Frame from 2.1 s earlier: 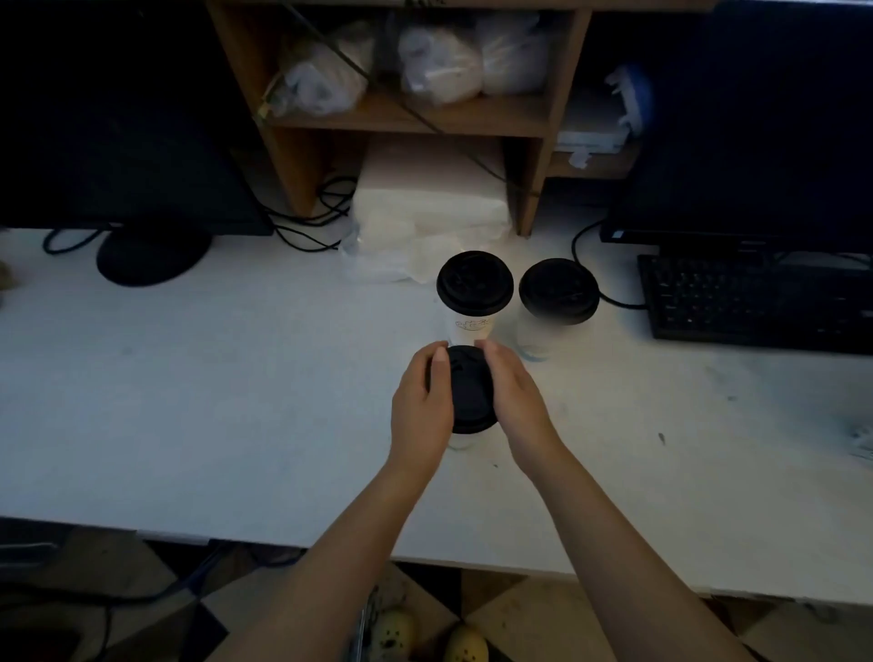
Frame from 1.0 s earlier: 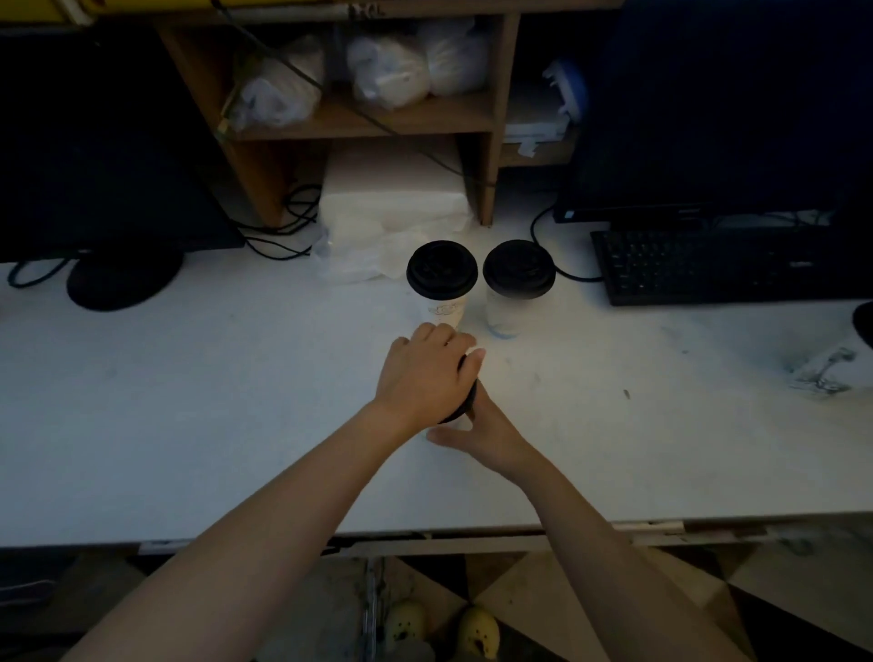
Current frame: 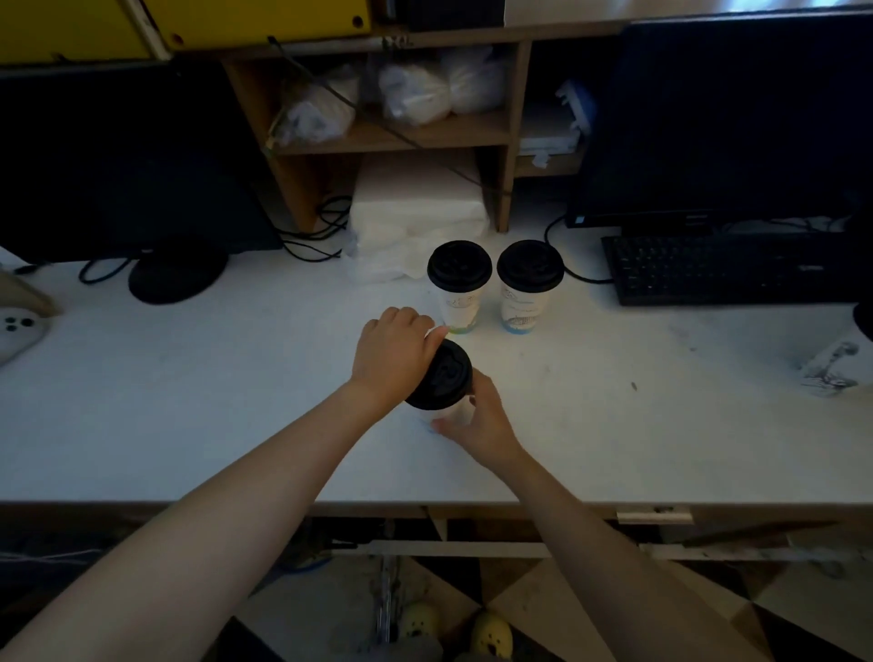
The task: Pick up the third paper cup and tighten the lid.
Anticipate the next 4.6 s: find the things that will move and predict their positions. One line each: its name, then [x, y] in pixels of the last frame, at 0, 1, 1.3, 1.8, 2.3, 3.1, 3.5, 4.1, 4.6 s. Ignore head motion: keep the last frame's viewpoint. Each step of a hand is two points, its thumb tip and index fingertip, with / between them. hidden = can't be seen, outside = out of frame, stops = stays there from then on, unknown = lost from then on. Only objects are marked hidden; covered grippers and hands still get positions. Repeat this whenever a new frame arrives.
white paper cup with black lid: [442, 389] [458, 380] [463, 326] [477, 281] [482, 292] [477, 314] [486, 312] [496, 298] [504, 277]
left hand: [445, 325]/[426, 334] [491, 332]/[471, 307] [518, 306]/[476, 242] [460, 262]/[463, 202] [431, 256]/[458, 254] [434, 276]/[436, 245] [462, 305]/[452, 270] [481, 325]/[459, 249] [472, 329]/[479, 270]
right hand: [426, 421]/[453, 368] [428, 410]/[455, 348] [443, 362]/[469, 303] [538, 280]/[488, 302] [527, 291]/[535, 268] [513, 295]/[515, 292] [533, 292]/[538, 273] [543, 283]/[522, 284] [525, 241]/[538, 228]

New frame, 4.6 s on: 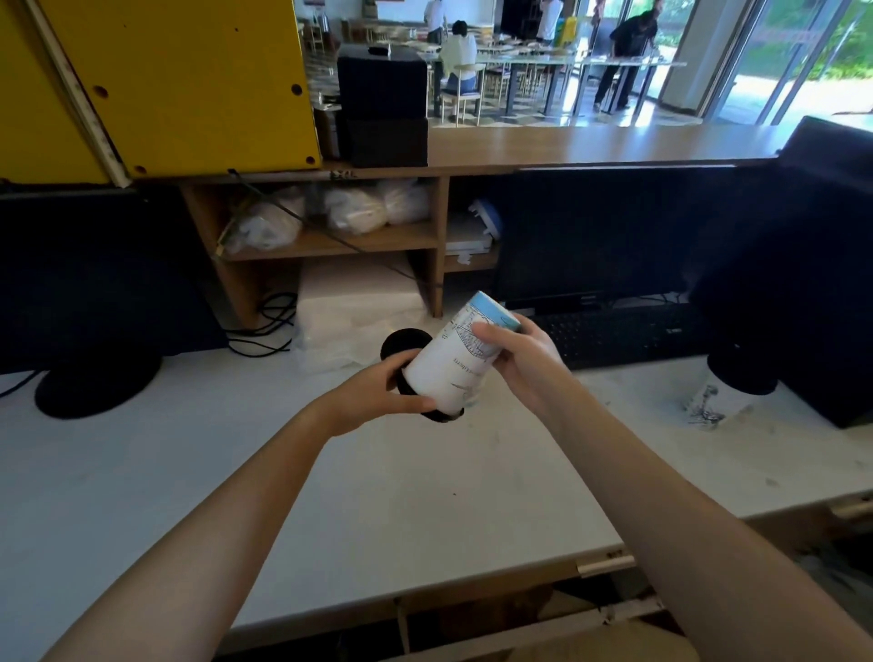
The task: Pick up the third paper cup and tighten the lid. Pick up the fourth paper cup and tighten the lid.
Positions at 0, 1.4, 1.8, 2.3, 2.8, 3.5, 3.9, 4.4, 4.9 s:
white paper cup with black lid: [457, 358] [454, 286] [449, 288] [453, 292] [421, 399] [421, 415] stops
left hand: [435, 405]/[433, 354] [431, 291]/[430, 275] [451, 285]/[422, 220] [474, 300]/[446, 237] [438, 416]/[423, 380] [431, 438]/[405, 396] [416, 438]/[395, 384] [527, 384]/[523, 352] [699, 401]/[676, 362]
right hand: [472, 328]/[479, 316] [491, 284]/[495, 272] [458, 346]/[473, 312] [436, 330]/[457, 283] [410, 432]/[431, 376] [408, 451]/[428, 405] [417, 454]/[429, 409] [556, 436]/[560, 415] [734, 431]/[759, 416]

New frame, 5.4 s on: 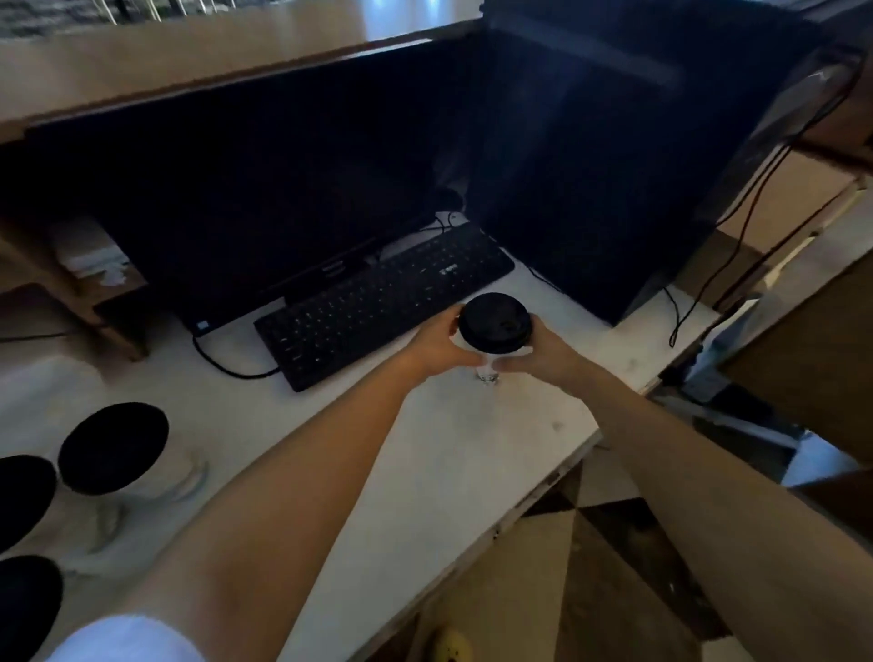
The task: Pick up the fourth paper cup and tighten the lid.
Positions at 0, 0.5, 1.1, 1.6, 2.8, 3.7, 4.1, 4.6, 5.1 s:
white paper cup with black lid: [492, 336] [426, 347] [208, 489] [209, 523] [206, 517] [225, 535] [223, 528] [242, 524] [232, 523]
left hand: [485, 364]/[474, 312] [424, 374]/[409, 320] [204, 527]/[173, 457] [168, 571]/[159, 502] [141, 522]/[131, 502] [180, 474]/[216, 474] [145, 491]/[181, 472] [243, 469]/[246, 437] [233, 488]/[238, 462]
right hand: [493, 368]/[509, 321] [427, 382]/[437, 325] [218, 539]/[226, 448] [249, 562]/[236, 489] [225, 450]/[233, 473] [209, 476]/[202, 479] [216, 554]/[232, 496] [208, 585]/[232, 484] [212, 581]/[233, 491]

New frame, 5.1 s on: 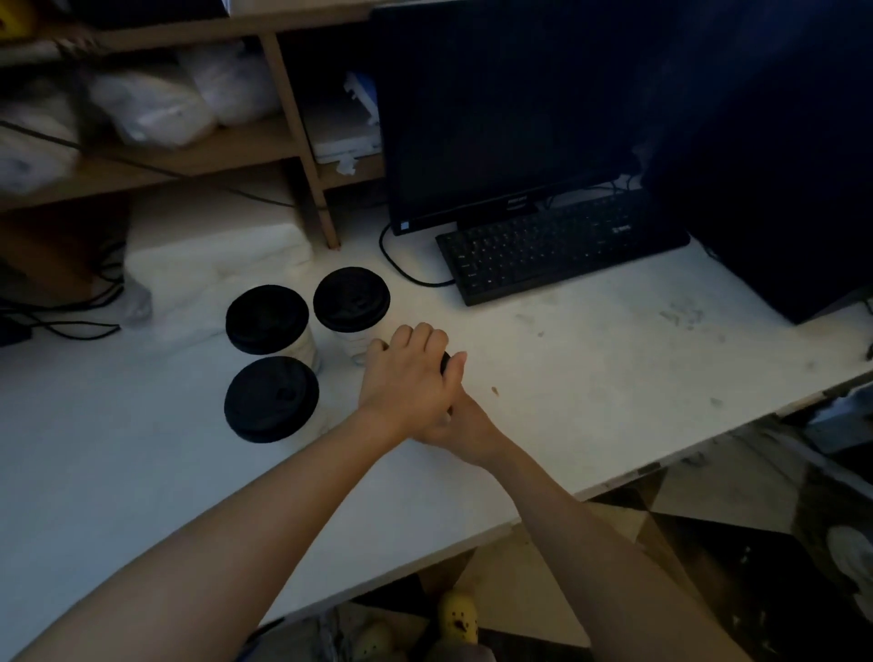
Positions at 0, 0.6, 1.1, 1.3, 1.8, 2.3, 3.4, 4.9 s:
white paper cup with black lid: [426, 389] [418, 399] [422, 402] [421, 401] [425, 313] [403, 193] [357, 238] outside
left hand: [459, 351]/[438, 341] [406, 330]/[401, 359] [448, 353]/[446, 350] [450, 357]/[438, 360] [479, 314]/[447, 243] [375, 223]/[351, 59] [304, 245]/[249, 122] [353, 119]/[320, 61]
right hand: [401, 429]/[417, 368] [384, 441]/[427, 387] [398, 449]/[422, 371] [391, 441]/[422, 374] [416, 370]/[430, 303] [486, 140]/[439, 220] [405, 191]/[409, 198] outside

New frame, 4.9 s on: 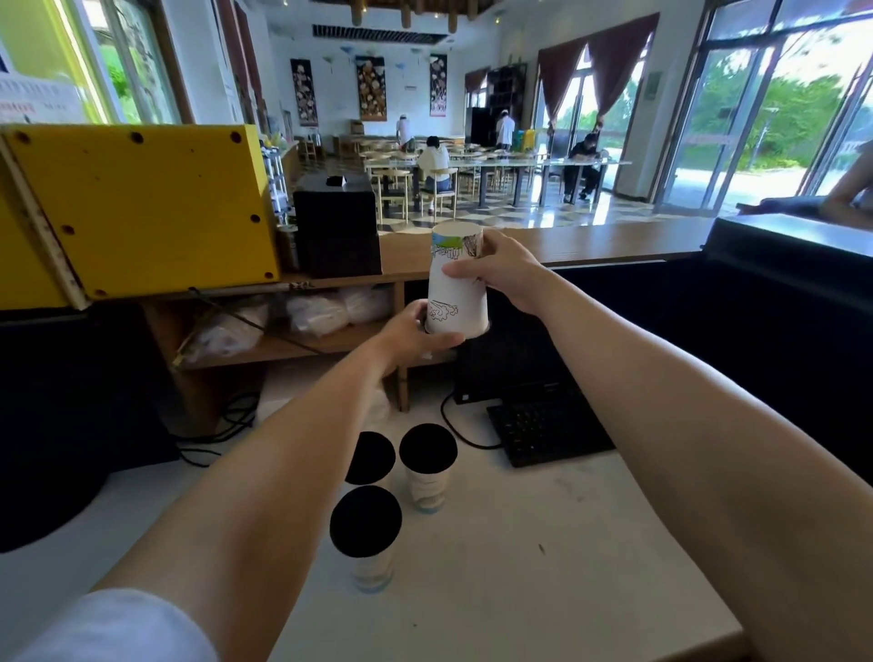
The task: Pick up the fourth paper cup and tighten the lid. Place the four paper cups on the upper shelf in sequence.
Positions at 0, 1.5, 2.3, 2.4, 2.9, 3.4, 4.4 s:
white paper cup with black lid: [457, 281] [419, 315] [377, 377] [375, 375] [372, 295] [398, 246] [413, 223]
white paper cup with black lid: [428, 464] [428, 464] [426, 459] [426, 452] [460, 328] [463, 230] [474, 219]
left hand: [464, 335]/[444, 305] [444, 324]/[422, 291] [403, 387]/[378, 359] [399, 384]/[374, 356] [388, 301]/[382, 268] [415, 241]/[398, 217] [433, 216]/[409, 201]
right hand: [442, 272]/[455, 248] [440, 394]/[445, 346] [415, 492]/[430, 447] [415, 485]/[431, 439] [447, 351]/[466, 319] [449, 243]/[464, 223] [463, 227]/[475, 213]

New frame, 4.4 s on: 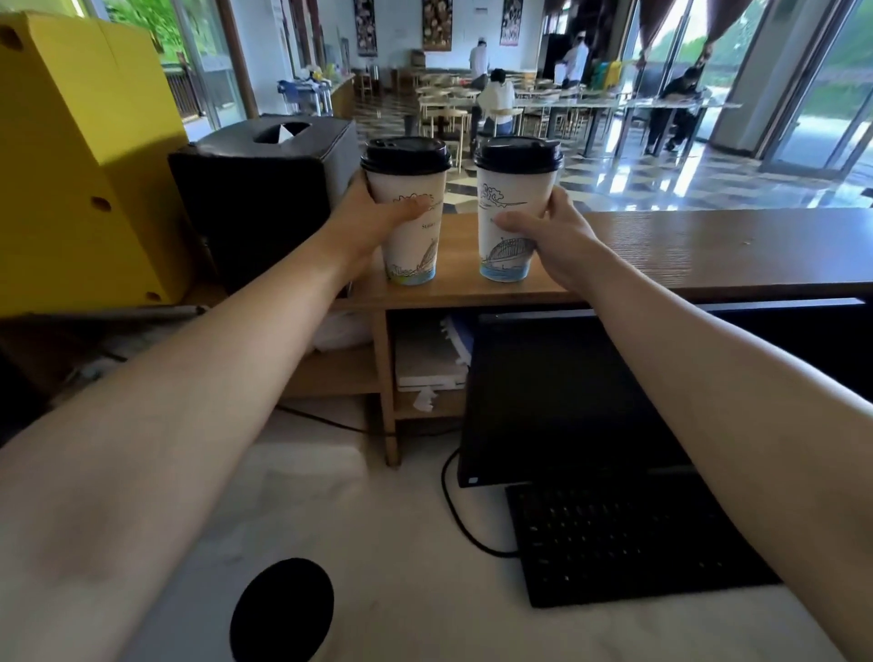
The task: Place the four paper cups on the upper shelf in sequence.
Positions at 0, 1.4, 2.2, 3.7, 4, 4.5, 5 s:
white paper cup with black lid: outside outside outside outside [488, 635] [681, 460] [781, 182]
white paper cup with black lid: [284, 617] [284, 617] [284, 617] [294, 608] [308, 563] [489, 428] [636, 213]
left hand: [434, 206]/[403, 171] [368, 332]/[363, 317] outside [293, 653]/[303, 545] [312, 594]/[329, 500] [511, 432]/[485, 354] [695, 205]/[632, 166]
right hand: [493, 222]/[519, 195] [509, 331]/[520, 278] outside outside/[437, 641] outside/[499, 589] [649, 480]/[680, 423] [759, 190]/[780, 165]

